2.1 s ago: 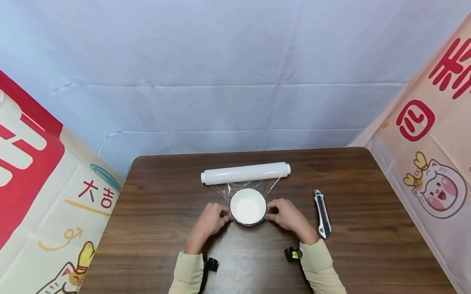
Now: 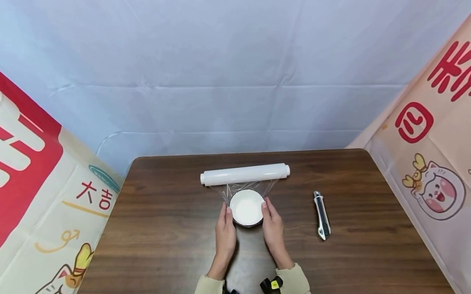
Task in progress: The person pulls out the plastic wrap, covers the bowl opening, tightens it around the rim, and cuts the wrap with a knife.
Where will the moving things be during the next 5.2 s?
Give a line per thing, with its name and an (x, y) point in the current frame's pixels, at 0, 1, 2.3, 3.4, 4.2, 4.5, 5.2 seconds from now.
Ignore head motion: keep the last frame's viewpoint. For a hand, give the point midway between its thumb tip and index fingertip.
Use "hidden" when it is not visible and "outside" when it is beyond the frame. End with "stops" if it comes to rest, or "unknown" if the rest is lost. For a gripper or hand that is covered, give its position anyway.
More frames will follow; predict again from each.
left hand: (232, 205) (234, 206) (239, 200) (242, 203) (214, 189) (215, 183) (219, 176)
right hand: (271, 200) (272, 202) (268, 201) (264, 204) (291, 180) (287, 174) (292, 171)

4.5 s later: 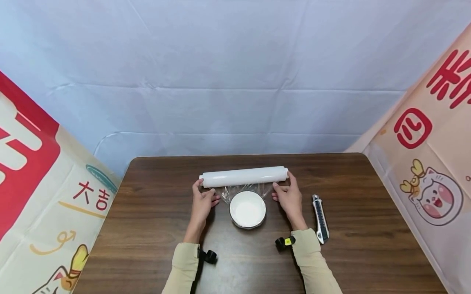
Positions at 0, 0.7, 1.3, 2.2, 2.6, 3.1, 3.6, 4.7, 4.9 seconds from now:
black and silver utility knife: (320, 218) (320, 218) (320, 218) (320, 218) (320, 217) (323, 219) (317, 208) (290, 186) (292, 182)
left hand: (213, 184) (218, 178) (214, 175) stops
right hand: (287, 177) (292, 173) (290, 171) (323, 186) (325, 216) (326, 219) (319, 209) (296, 188) (296, 184)

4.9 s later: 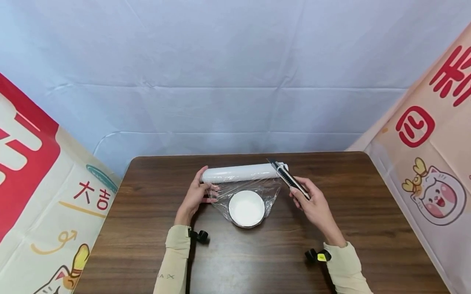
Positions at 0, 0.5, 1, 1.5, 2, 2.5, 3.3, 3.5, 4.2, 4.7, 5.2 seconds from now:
black and silver utility knife: (292, 181) (273, 176) (255, 170) (238, 173) (233, 175) (232, 173) (231, 175) (234, 173) (249, 170) (247, 172) (253, 171)
right hand: (296, 184) (277, 178) (259, 172) (246, 176) (238, 177) (239, 173) (238, 175) (242, 173) (256, 171) (256, 174) (263, 171)

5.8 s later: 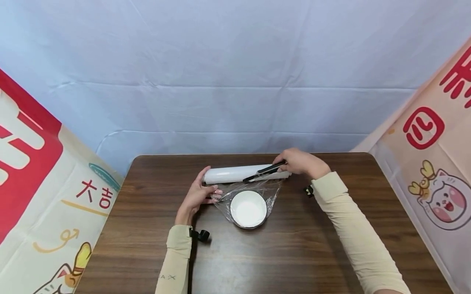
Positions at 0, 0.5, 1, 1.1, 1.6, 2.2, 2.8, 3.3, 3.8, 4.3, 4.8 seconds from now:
white roll of plastic wrap: (247, 173) (245, 173) (244, 174) (245, 173) (249, 172) (248, 172) (253, 169) (250, 173) (253, 176) (259, 171) (259, 171)
black and silver utility knife: (272, 167) (279, 167) (289, 166) (290, 166) (298, 166) (306, 166) (311, 167) (327, 171) (333, 179) (330, 184) (328, 189)
left hand: (219, 176) (219, 176) (218, 176) (219, 176) (217, 176) (217, 176) (217, 176) (217, 175) (215, 174) (215, 192) (236, 214)
right hand: (280, 169) (287, 169) (297, 167) (298, 167) (305, 168) (314, 168) (319, 167) (336, 172) (337, 185) (333, 187) (331, 194)

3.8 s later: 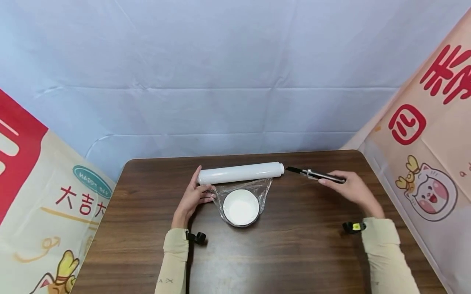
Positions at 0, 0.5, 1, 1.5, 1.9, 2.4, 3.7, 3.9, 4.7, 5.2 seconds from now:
white bowl with dark rim: (241, 207) (241, 207) (241, 207) (242, 207) (242, 207) (242, 207) (245, 215) stops
black and silver utility knife: (324, 176) (321, 181) (319, 186) (322, 192) (323, 195) (317, 201) (330, 211) (330, 213) (330, 217) (330, 217)
clear sheet of plastic wrap: (241, 198) (241, 198) (241, 198) (241, 198) (241, 198) (241, 198) (243, 206) (245, 208) (246, 208) (245, 202)
left hand: (210, 175) (210, 192) (231, 214) (239, 216) (238, 216) (238, 217) (243, 227) (245, 231) (211, 194) (218, 185)
right hand: (328, 182) (324, 184) (322, 191) (325, 194) (328, 199) (323, 207) (336, 216) (336, 218) (286, 190) (278, 174)

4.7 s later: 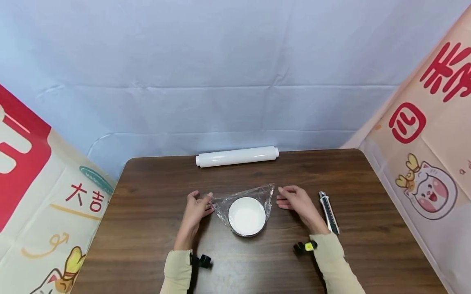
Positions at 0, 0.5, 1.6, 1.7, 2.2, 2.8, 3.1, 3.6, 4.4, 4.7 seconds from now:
white bowl with dark rim: (247, 216) (247, 216) (244, 210) (244, 210) (246, 211) (243, 211) stops
clear sheet of plastic wrap: (245, 207) (245, 201) (243, 198) (243, 198) (242, 198) (239, 197) (237, 197) (240, 198) (241, 204) (241, 205)
left hand: (211, 193) (217, 184) (230, 181) (233, 185) (232, 180) (221, 169) (215, 170) (232, 182) (237, 195) (238, 194)
right hand: (286, 188) (277, 173) (247, 203) (243, 210) (247, 212) (252, 205) (250, 194) (250, 193) (250, 200) (252, 197)

